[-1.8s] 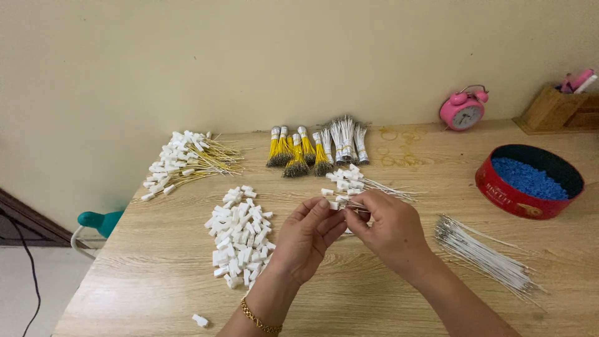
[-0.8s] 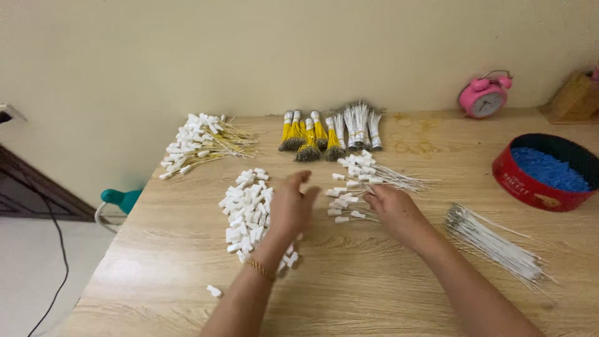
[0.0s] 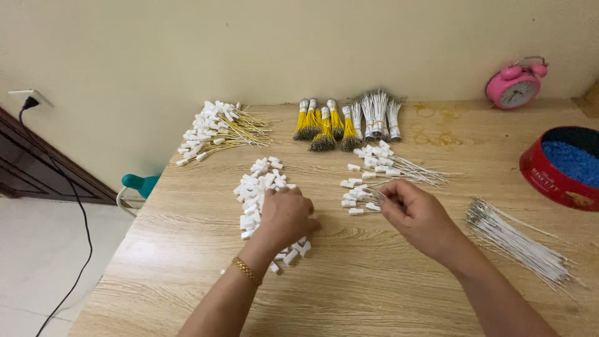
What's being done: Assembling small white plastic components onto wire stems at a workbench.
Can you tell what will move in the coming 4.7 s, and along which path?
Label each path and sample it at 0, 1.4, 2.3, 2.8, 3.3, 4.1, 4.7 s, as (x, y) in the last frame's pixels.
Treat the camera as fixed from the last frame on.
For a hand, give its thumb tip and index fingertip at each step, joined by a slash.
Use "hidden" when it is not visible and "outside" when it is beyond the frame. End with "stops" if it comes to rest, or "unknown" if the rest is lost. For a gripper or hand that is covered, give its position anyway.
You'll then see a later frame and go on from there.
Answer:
white plastic connector: hidden (355, 187) (358, 189) (357, 190) (320, 213) hidden hidden
small bunch of white wires: (380, 195) (377, 191) (375, 190) (373, 194) (388, 184) (383, 197) (378, 198)
left hand: (322, 223)/(308, 215) (343, 184)/(344, 179) (347, 186)/(346, 183) (348, 188)/(347, 183) (310, 196)/(309, 183) (340, 191)/(347, 183) (342, 194)/(342, 183)
right hand: (381, 204)/(381, 201) (368, 200)/(376, 194) (367, 197)/(371, 188) (366, 199)/(366, 193) (385, 188)/(386, 188) (369, 202)/(365, 198) (367, 203)/(369, 197)

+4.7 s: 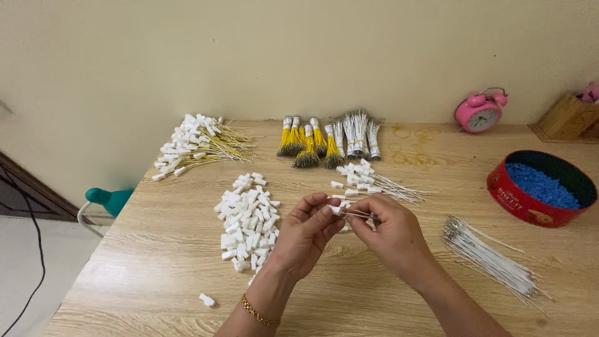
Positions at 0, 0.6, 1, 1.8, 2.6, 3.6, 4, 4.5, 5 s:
white plastic connector: (207, 300) (207, 300) (207, 300) (204, 285) (340, 195) (336, 198) (345, 200) (343, 187) (324, 178)
small bunch of white wires: (360, 214) (361, 211) (353, 214) (338, 197) (362, 201) (356, 199) (357, 198) (353, 189) (369, 178)
left hand: (325, 209)/(325, 199) (329, 210)/(328, 200) (333, 212)/(335, 205) (210, 290)/(201, 274) (330, 199)/(339, 189) (330, 200)/(332, 187) (334, 205)/(336, 195) (335, 189)/(336, 183) (322, 182)/(322, 176)
right hand: (350, 219)/(352, 213) (352, 217)/(355, 212) (346, 218)/(350, 214) (339, 203)/(338, 205) (354, 203)/(355, 205) (354, 206)/(358, 206) (354, 203)/(355, 201) (354, 194)/(352, 192) (371, 182)/(367, 178)

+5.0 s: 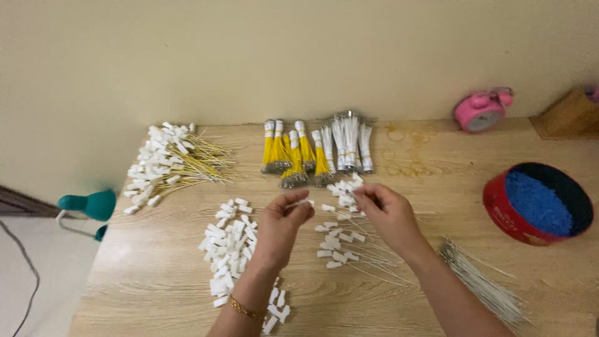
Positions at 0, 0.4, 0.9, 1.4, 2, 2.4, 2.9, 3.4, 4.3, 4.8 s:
white plastic connector: (309, 203) (314, 246) (339, 264) (339, 264) hidden hidden hidden hidden hidden hidden
white plastic connector: hidden hidden hidden hidden (309, 247) (319, 248) (321, 253) (321, 249) hidden hidden
small bunch of white wires: (357, 194) (372, 244) (374, 291) (357, 289) (334, 256) (337, 252) (332, 256) (337, 253) hidden hidden
handful of metal-tipped white wires: hidden hidden hidden hidden hidden hidden hidden hidden (467, 263) (491, 253)
left hand: (307, 203)/(308, 193) (318, 248)/(315, 241) (331, 281)/(330, 263) (291, 314)/(285, 302) (297, 250)/(304, 241) (304, 247)/(310, 237) (306, 251)/(312, 244) (311, 249)/(315, 245) (293, 288)/(290, 268) (291, 282)/(287, 263)
right hand: (359, 199)/(356, 192) (373, 248)/(371, 247) (376, 297)/(377, 294) (353, 298)/(365, 308) (333, 262)/(335, 255) (339, 260)/(348, 256) (331, 263)/(340, 259) (334, 258)/(339, 257) (471, 265)/(476, 251) (496, 261)/(504, 261)

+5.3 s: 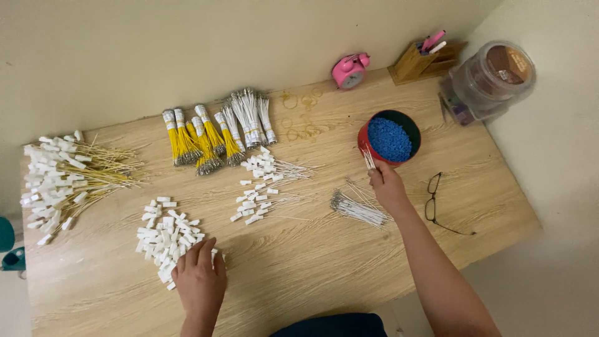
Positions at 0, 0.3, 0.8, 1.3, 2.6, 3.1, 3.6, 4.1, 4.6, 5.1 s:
white plastic connector: hidden hidden hidden hidden hidden hidden hidden (228, 255) (238, 264) (240, 262)
handful of metal-tipped white wires: (370, 161) (387, 168) (390, 158) (395, 159) (281, 253) (286, 253) (290, 252) (282, 251) (267, 261) (266, 257)
left hand: (219, 254)/(211, 240) (242, 249)/(238, 233) (295, 250)/(276, 221) (296, 242)/(302, 238) (262, 253)/(272, 249) (255, 256)/(266, 241) (227, 272)/(220, 264) (228, 262)/(226, 258) (229, 270)/(235, 257) (225, 266)/(232, 257)
right hand: (371, 171)/(371, 164) (388, 160)/(383, 157) (392, 152)/(387, 149) (393, 159)/(384, 166) (290, 258)/(286, 252) (269, 270)/(272, 265) (280, 260)/(284, 255) (269, 260)/(270, 254) (258, 273)/(260, 262) (256, 272)/(261, 266)

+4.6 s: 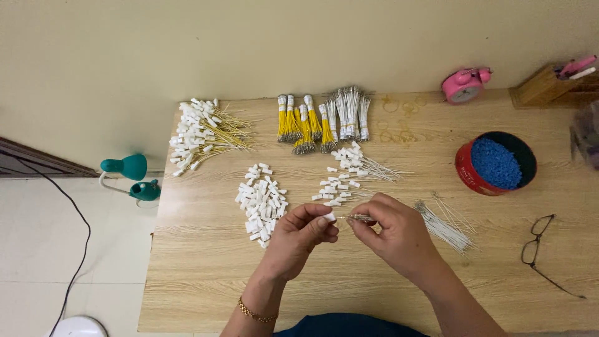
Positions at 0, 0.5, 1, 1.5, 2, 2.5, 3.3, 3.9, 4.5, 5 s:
white plastic connector: hidden hidden hidden hidden hidden (330, 203) (335, 208) (323, 205) (327, 216) (321, 217)
handful of metal-tipped white wires: (360, 218) (358, 217) (353, 219) (350, 208) (355, 195) (356, 207) (360, 207) (351, 209) (343, 216) (339, 207)
left hand: (322, 219)/(328, 211) (319, 216)/(325, 211) (327, 215)/(331, 212) (279, 204)/(280, 198) (282, 197)/(279, 199) (323, 204)/(330, 199) (328, 206)/(336, 211) (309, 199)/(320, 203) (315, 208)/(322, 216) (283, 214)/(278, 209)
right hand: (351, 225)/(354, 217) (347, 225)/(351, 224) (344, 226)/(348, 222) (350, 213)/(354, 216) (353, 200)/(353, 197) (342, 212)/(342, 213) (346, 212)/(343, 212) (339, 213)/(343, 208) (331, 221)/(340, 220) (338, 209)/(337, 209)

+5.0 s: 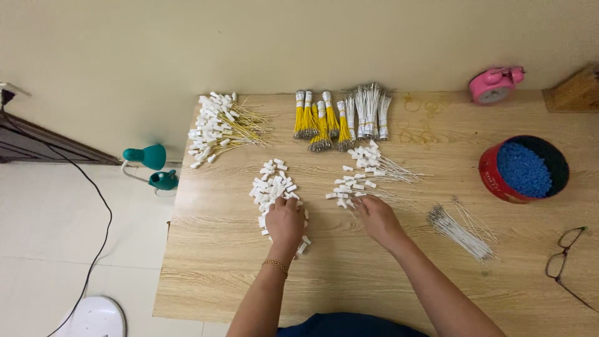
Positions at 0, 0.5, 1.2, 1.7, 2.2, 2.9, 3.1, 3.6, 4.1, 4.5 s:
white plastic connector: hidden (314, 195) (354, 205) (353, 206) (343, 200) (343, 200) (347, 204) (348, 208) stops
handful of metal-tipped white wires: (358, 202) (369, 195) (373, 200) (376, 202) (372, 205) (362, 204) (362, 204) (353, 214) (362, 200) (368, 195)
left hand: (301, 208)/(295, 202) (313, 198)/(309, 194) (347, 203)/(351, 199) (346, 204)/(350, 201) (336, 200)/(339, 191) (336, 201)/(339, 195) (342, 206)/(343, 200) (337, 211)/(339, 207) (287, 197)/(283, 198) (330, 197)/(333, 194)
right hand: (356, 204)/(356, 204) (360, 202)/(361, 204) (362, 204)/(361, 203) (361, 207)/(359, 205) (358, 208)/(362, 205) (354, 209)/(360, 207) (354, 209)/(360, 206) (353, 217)/(357, 217) (367, 203)/(363, 192) (357, 199)/(356, 195)

